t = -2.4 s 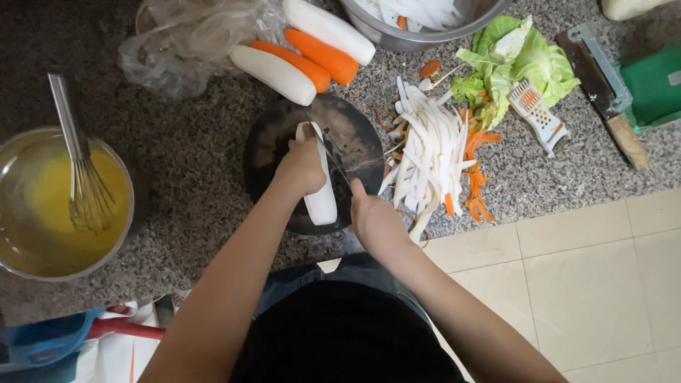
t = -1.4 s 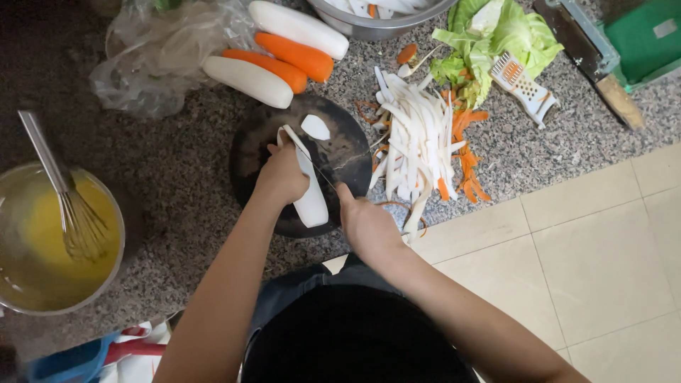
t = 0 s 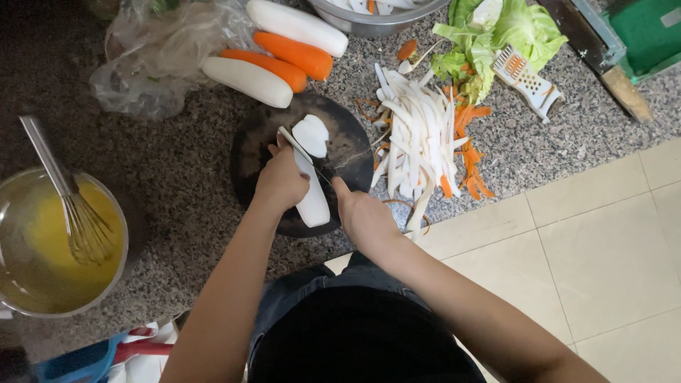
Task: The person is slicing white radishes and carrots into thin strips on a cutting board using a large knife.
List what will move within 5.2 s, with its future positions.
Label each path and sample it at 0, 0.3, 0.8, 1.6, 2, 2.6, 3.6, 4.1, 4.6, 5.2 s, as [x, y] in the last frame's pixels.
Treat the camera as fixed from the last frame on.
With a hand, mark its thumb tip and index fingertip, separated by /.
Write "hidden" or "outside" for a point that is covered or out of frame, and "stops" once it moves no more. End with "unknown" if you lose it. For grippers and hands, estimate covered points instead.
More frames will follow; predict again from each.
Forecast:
large kitchen knife: [321, 173] [316, 168] [319, 163] [320, 177] [316, 172] [320, 174] [315, 175] [317, 182] [318, 187] [313, 182]
left hand: [302, 176]/[278, 140] [302, 178]/[278, 140] [300, 178]/[275, 144] [300, 179]/[278, 146] [301, 181]/[279, 148] [300, 181]/[276, 152] [301, 181]/[276, 155] [301, 193]/[273, 161] stops
right hand: [347, 206]/[338, 181] [340, 198]/[334, 178] [346, 193]/[342, 174] [348, 210]/[344, 191] [343, 201]/[340, 181] [352, 204]/[350, 187] [342, 200]/[338, 185] [352, 210]/[349, 194] [352, 216]/[345, 200] [338, 208]/[335, 189]

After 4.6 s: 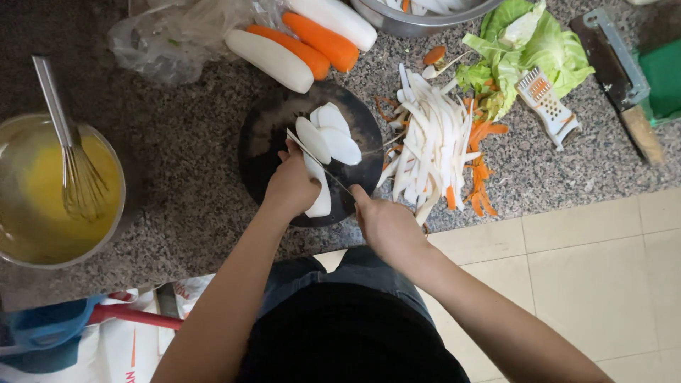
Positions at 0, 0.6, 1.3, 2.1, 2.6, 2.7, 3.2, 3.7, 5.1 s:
large kitchen knife: [331, 174] [325, 169] [331, 185] [324, 175] [328, 186] [326, 185] [328, 182] [329, 190] [333, 199]
left hand: [312, 182]/[288, 142] [314, 181]/[288, 144] [311, 183]/[284, 149] [310, 181]/[284, 154] [309, 181]/[296, 166] [309, 181]/[296, 165] [310, 182]/[286, 159] [317, 195]/[287, 159] [315, 197]/[285, 165]
right hand: [361, 209]/[356, 192] [347, 198]/[346, 179] [365, 219]/[358, 199] [349, 203]/[348, 187] [367, 221]/[357, 203] [366, 218]/[356, 200] [352, 207]/[349, 190] [367, 221]/[358, 206] [374, 232]/[363, 219]

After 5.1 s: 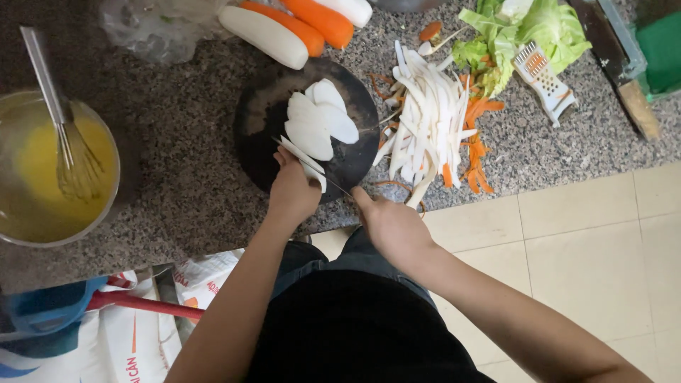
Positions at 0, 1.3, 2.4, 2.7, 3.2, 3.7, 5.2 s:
left hand: [311, 179]/[280, 148] [305, 179]/[280, 156] [306, 177]/[278, 156] [305, 177]/[281, 160] [304, 175]/[281, 160] [309, 173]/[285, 156] [305, 175]/[289, 173]
right hand: [371, 212]/[359, 200] [366, 215]/[357, 205] [350, 202]/[344, 187] [359, 207]/[354, 190] [377, 218]/[361, 201] [349, 204]/[347, 189] [360, 215]/[361, 200]

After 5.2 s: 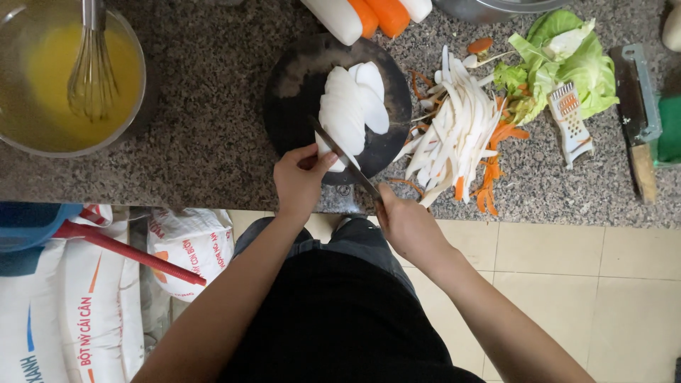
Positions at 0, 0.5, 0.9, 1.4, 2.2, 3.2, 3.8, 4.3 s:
large kitchen knife: [351, 166] [345, 161] [348, 155] [347, 164] [334, 161] [352, 149] [343, 153] [327, 139]
peeled white radish: [328, 155] [326, 157] [325, 152] [325, 153] [322, 156] [315, 156] [296, 159] [294, 126]
left hand: [334, 154]/[314, 148] [332, 154]/[313, 148] [328, 150]/[312, 148] [327, 150]/[313, 151] [329, 157]/[313, 152] [327, 161]/[296, 98] [307, 166]/[297, 152] [313, 135]/[297, 98]
right hand: [378, 207]/[381, 193] [358, 193]/[365, 189] [369, 191]/[374, 190] [370, 205]/[375, 195] [352, 192]/[357, 176] [371, 196]/[375, 187] [359, 195]/[362, 192] [338, 172]/[345, 166]

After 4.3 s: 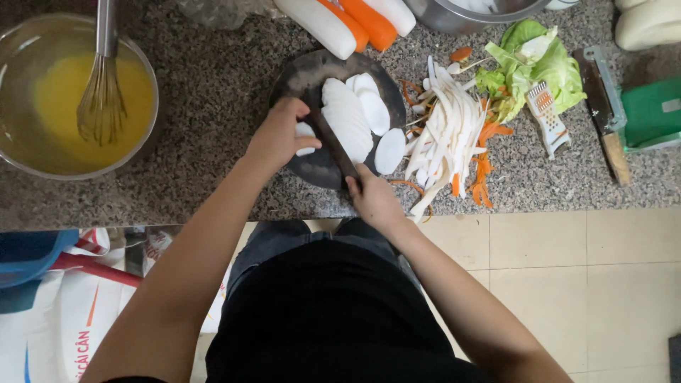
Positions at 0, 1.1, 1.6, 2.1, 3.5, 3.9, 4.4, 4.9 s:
large kitchen knife: [335, 149] [330, 146] [330, 150] [325, 144] [320, 149] [366, 127] [468, 65] [542, 16]
bunch of short white radish strips: hidden hidden hidden hidden hidden [351, 101] [453, 33] outside
left hand: [323, 145]/[306, 112] [310, 145]/[309, 136] [311, 144]/[307, 137] [310, 147]/[310, 139] [309, 148]/[305, 146] [317, 149]/[308, 135] [437, 7]/outside outside
right hand: [348, 179]/[353, 174] [347, 180]/[347, 169] [350, 185]/[353, 172] [342, 177]/[346, 166] [333, 177]/[341, 166] [382, 168]/[385, 146] [461, 121]/[487, 90] [527, 59]/[546, 39]

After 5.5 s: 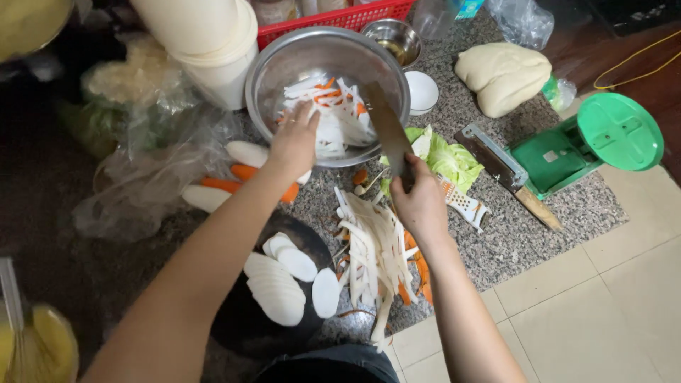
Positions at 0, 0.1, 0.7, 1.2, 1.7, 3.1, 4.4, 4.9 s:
large kitchen knife: [392, 136] [392, 139] [337, 206] [325, 256] [249, 299] [261, 299] [254, 299] [254, 297]
oval white radish slice: [326, 293] [326, 293] [326, 277] [291, 298] [218, 314] [228, 300] [231, 302] [230, 307]
left hand: [307, 139]/[317, 113] [300, 142]/[308, 118] [323, 290]/[323, 249] [293, 293]/[284, 277] [251, 332]/[240, 325] [231, 304]/[227, 294] [225, 308]/[225, 294] [227, 311]/[226, 298]
right hand: [392, 181]/[406, 156] [394, 187]/[407, 163] [354, 257]/[364, 229] [339, 301]/[339, 275] [278, 334]/[274, 315] [289, 332]/[283, 309] [283, 330]/[284, 311] [278, 325]/[281, 308]

